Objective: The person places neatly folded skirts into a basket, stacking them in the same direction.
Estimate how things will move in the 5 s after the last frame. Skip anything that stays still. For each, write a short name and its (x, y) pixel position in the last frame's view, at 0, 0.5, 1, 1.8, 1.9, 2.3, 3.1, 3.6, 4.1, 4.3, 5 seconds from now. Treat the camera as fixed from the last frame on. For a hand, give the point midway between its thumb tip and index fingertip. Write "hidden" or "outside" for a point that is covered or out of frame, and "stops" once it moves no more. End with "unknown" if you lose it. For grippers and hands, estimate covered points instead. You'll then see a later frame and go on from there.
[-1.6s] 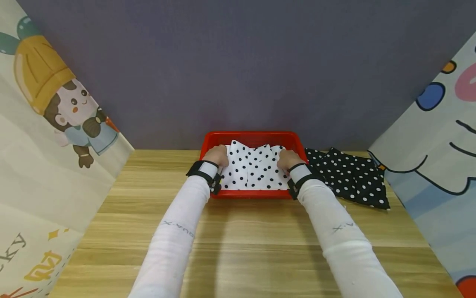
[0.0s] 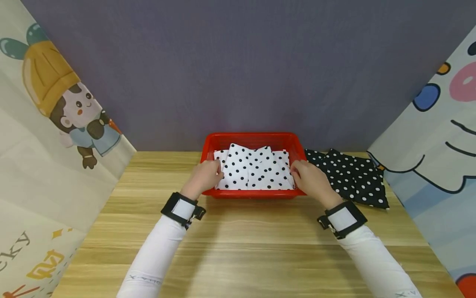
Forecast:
black polka-dot skirt: (347, 175) (347, 175) (347, 175) (346, 176) (346, 177) (346, 177) (349, 184) (351, 193) (354, 205) (356, 209) (354, 224)
left hand: (221, 174) (220, 193) (216, 215) (223, 226) (225, 227) (230, 233) (238, 230) (244, 231) (252, 233) (254, 233) (266, 236)
right hand: (296, 173) (314, 192) (322, 202) (336, 179) (337, 178) (337, 181) (341, 192) (345, 202) (351, 215) (353, 222) (352, 239)

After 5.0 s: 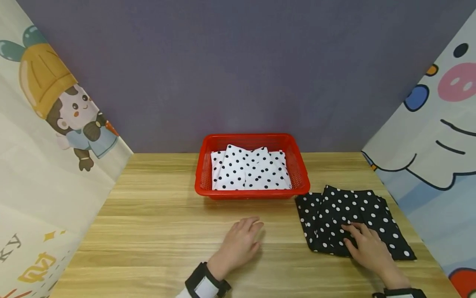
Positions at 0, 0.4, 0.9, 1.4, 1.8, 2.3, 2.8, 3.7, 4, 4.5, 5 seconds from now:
black polka-dot skirt: (350, 222) (343, 225) (328, 230) (312, 232) (311, 235) (307, 239) (296, 241) (267, 240) (261, 240) (255, 240) (253, 239)
left hand: (264, 235) (267, 238) (271, 241) (276, 246) (277, 249) (274, 258) (264, 263) (234, 263) (228, 262) (221, 260) (219, 253)
right hand: (348, 237) (343, 241) (326, 248) (309, 251) (307, 253) (303, 260) (293, 263) (303, 244) (298, 244) (291, 244) (289, 237)

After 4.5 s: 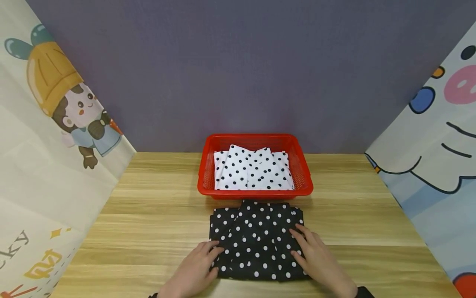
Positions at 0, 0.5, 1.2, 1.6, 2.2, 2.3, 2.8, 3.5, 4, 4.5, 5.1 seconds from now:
black polka-dot skirt: (257, 240) (255, 240) (257, 240) (256, 239) (257, 240) (257, 240) (258, 240) (261, 243) (261, 226) (259, 197) (256, 167)
left hand: (223, 260) (221, 253) (222, 228) (222, 231) (223, 232) (223, 232) (224, 234) (225, 241) (222, 226) (222, 195) (222, 162)
right hand: (293, 245) (291, 238) (296, 224) (297, 226) (296, 227) (296, 227) (295, 227) (301, 228) (303, 213) (298, 182) (293, 151)

